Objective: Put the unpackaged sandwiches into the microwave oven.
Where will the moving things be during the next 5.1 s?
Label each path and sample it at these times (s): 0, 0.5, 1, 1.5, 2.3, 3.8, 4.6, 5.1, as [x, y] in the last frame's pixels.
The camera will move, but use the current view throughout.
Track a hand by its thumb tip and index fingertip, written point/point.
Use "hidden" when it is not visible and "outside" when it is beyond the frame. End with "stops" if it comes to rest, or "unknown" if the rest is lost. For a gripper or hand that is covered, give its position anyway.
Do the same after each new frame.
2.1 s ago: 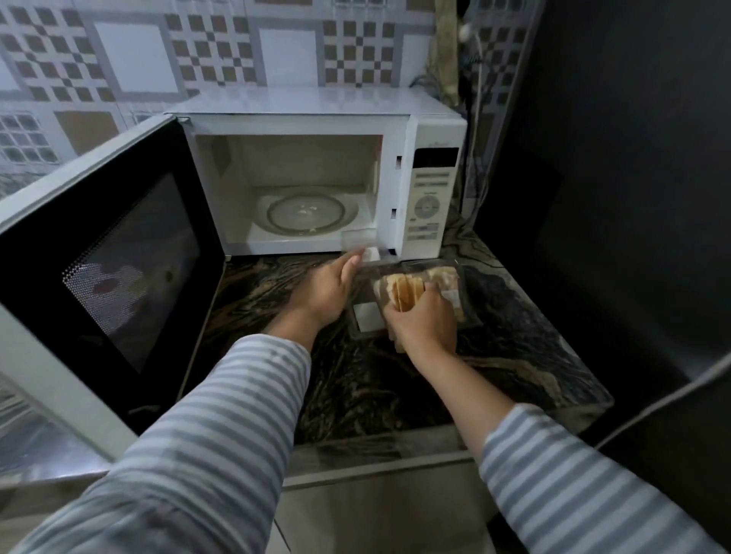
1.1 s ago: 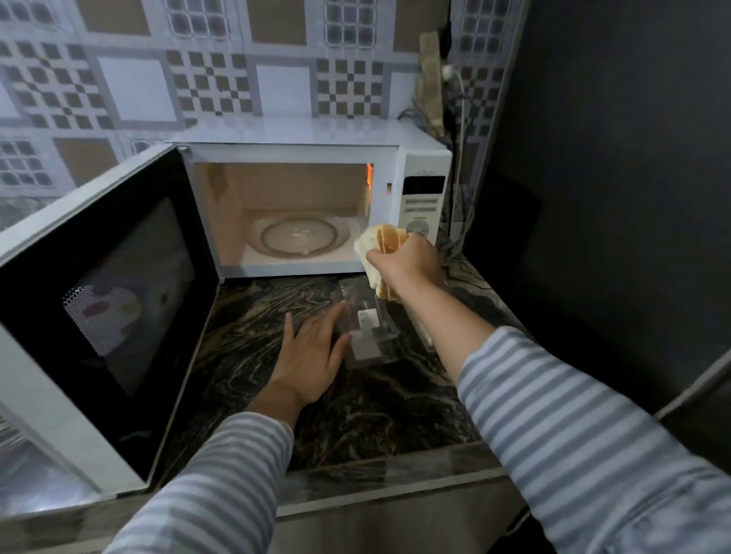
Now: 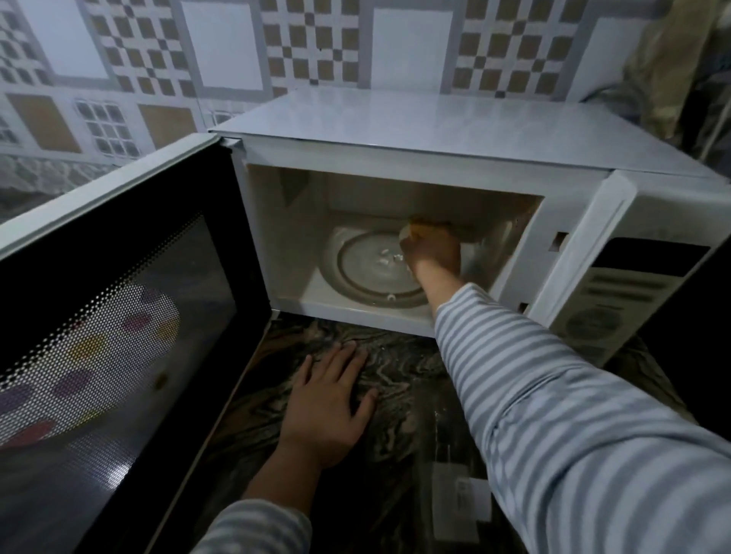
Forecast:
triangular sandwich: [415, 233] [420, 252] stops
triangular sandwich: [613, 520] [613, 520] [613, 520] [613, 520] [613, 520] [661, 540] outside [548, 466]
clear plastic sandwich container: hidden hidden outside outside outside [673, 531] [637, 544] [637, 544]
left hand: [374, 387]/[365, 343] [365, 392]/[362, 359] outside/[566, 547] outside/[582, 515] outside/[572, 509] [669, 484]/[613, 465] outside/[582, 525] outside
right hand: [405, 233]/[417, 238] [419, 296]/[431, 269] outside/[643, 549] outside outside outside/[683, 492] outside [564, 506]/[591, 418]

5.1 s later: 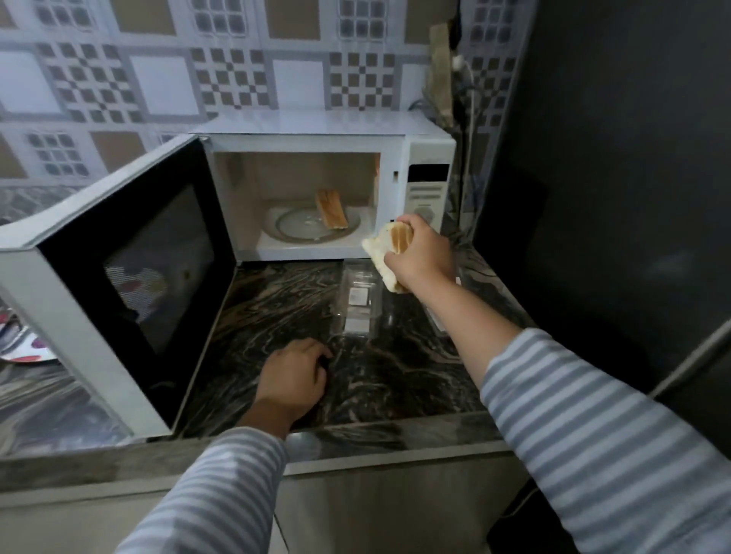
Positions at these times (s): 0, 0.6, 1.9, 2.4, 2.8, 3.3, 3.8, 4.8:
triangular sandwich: [388, 249] [320, 202] [303, 212] stops
clear plastic sandwich container: [440, 320] [440, 320] [440, 320] [440, 320] [440, 320] [440, 320] [446, 293] [427, 301]
left hand: [322, 367]/[330, 352] [295, 289]/[282, 274] [308, 279]/[307, 275] [342, 319]/[343, 301] [341, 337]/[339, 308] [334, 303]/[331, 282] [432, 285]/[419, 265] [424, 317]/[407, 305]
right hand: [391, 251]/[395, 219] [314, 204]/[322, 184] [334, 235]/[339, 222] [368, 322]/[376, 304] [378, 332]/[370, 315] [390, 299]/[383, 284] [458, 275]/[466, 252] [450, 317]/[448, 299]

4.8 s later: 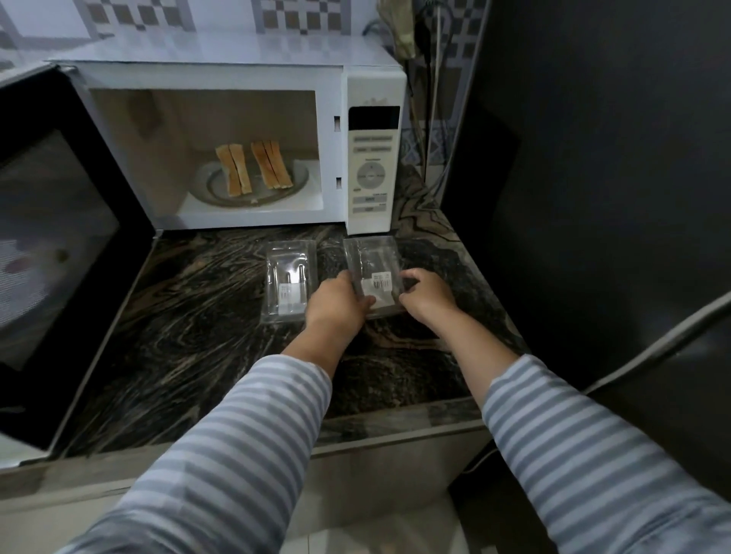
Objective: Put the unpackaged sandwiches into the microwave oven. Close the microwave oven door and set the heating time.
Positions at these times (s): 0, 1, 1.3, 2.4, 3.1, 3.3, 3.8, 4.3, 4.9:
clear plastic sandwich container: [289, 282] [279, 259] [210, 176] [206, 8] [199, 17] stops
clear plastic sandwich container: [376, 275] [360, 261] [321, 175] [277, 8] [286, 17] stops
microwave door: [46, 246] [46, 246] [46, 246] [46, 246] [46, 246] [46, 246] [46, 287] [61, 283] [116, 238]
left hand: [370, 296]/[352, 281] [302, 263]/[263, 216] [249, 184]/[183, 113] [228, 6]/outside [186, 39]/[145, 11] [165, 131]/[135, 103] outside outside [35, 80]/[131, 111]
right hand: [401, 293]/[401, 272] [345, 260]/[375, 217] [299, 175]/[338, 110] [256, 4]/outside [241, 43]/[260, 32] [229, 138]/[257, 123] outside/[12, 172] outside [46, 174]/[139, 133]

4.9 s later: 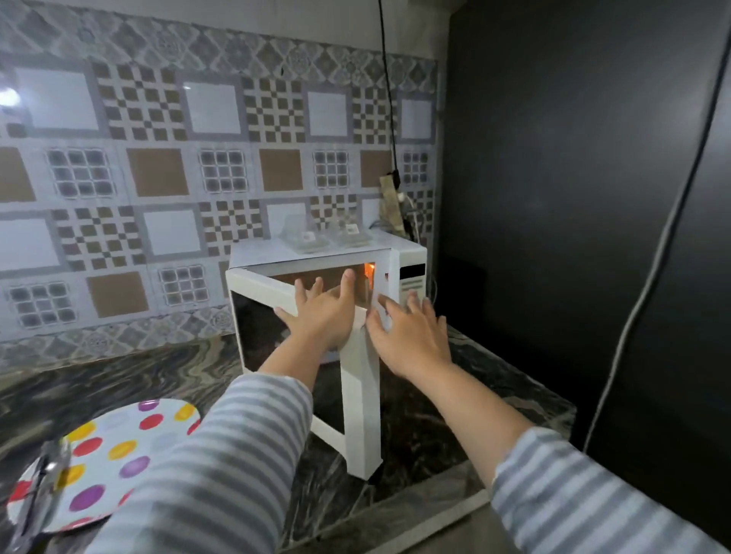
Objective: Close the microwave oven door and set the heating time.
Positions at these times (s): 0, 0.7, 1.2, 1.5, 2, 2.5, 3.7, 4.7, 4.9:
microwave door: [303, 360] [300, 335] [289, 329] [291, 328] [288, 327] [290, 326] [299, 316] stops
left hand: [351, 275]/[349, 283] [397, 256]/[383, 245] [387, 251]/[375, 239] [397, 281]/[385, 259] [401, 320]/[396, 289] [401, 321]/[391, 287] [407, 365]/[392, 350] stops
right hand: [370, 308]/[379, 290] [408, 257]/[400, 246] [397, 250]/[389, 241] [397, 249]/[389, 239] [396, 253]/[389, 238] [392, 256]/[399, 229] [416, 331]/[416, 306] stops

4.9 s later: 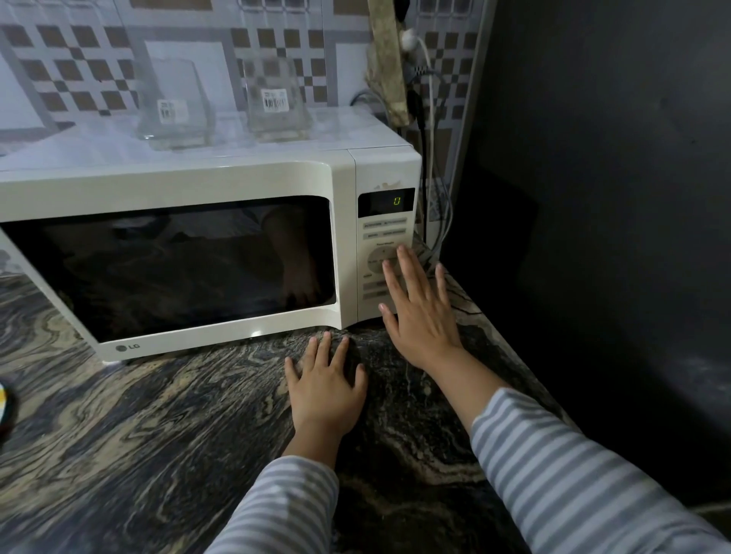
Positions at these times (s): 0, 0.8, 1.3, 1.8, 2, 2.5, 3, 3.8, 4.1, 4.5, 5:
left hand: [361, 361]/[344, 329] [357, 362]/[341, 330] [355, 362]/[340, 331] [354, 361]/[340, 331] [354, 360]/[339, 331] [354, 360]/[340, 331] [354, 359]/[339, 332] [344, 333]/[326, 289] [363, 272]/[337, 222] [342, 279]/[343, 217] [342, 299]/[346, 233]
right hand: [384, 303]/[393, 261] [380, 359]/[385, 330] [380, 360]/[384, 330] [381, 360]/[383, 330] [380, 360]/[384, 330] [379, 360]/[383, 330] [390, 327]/[392, 280] [390, 299]/[385, 246] [371, 210]/[368, 149] [365, 197]/[359, 137] [368, 198]/[357, 138]

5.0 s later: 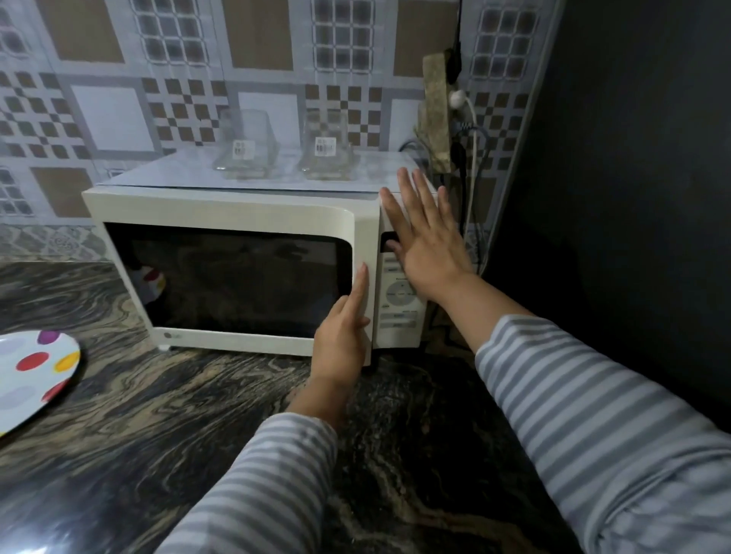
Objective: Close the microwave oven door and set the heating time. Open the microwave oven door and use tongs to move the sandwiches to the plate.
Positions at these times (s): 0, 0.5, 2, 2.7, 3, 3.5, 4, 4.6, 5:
microwave door: [234, 278] [244, 283] [30, 408] [0, 398] stops
polka-dot plate: [32, 371] [32, 371] [32, 371] [32, 371] [32, 371] [32, 371] outside hidden hidden
left hand: [355, 324]/[363, 265] [268, 216]/[264, 184] outside outside outside outside outside outside unknown
right hand: [391, 236]/[387, 184] [343, 215]/[347, 183] outside outside outside outside/[44, 382] outside outside unknown

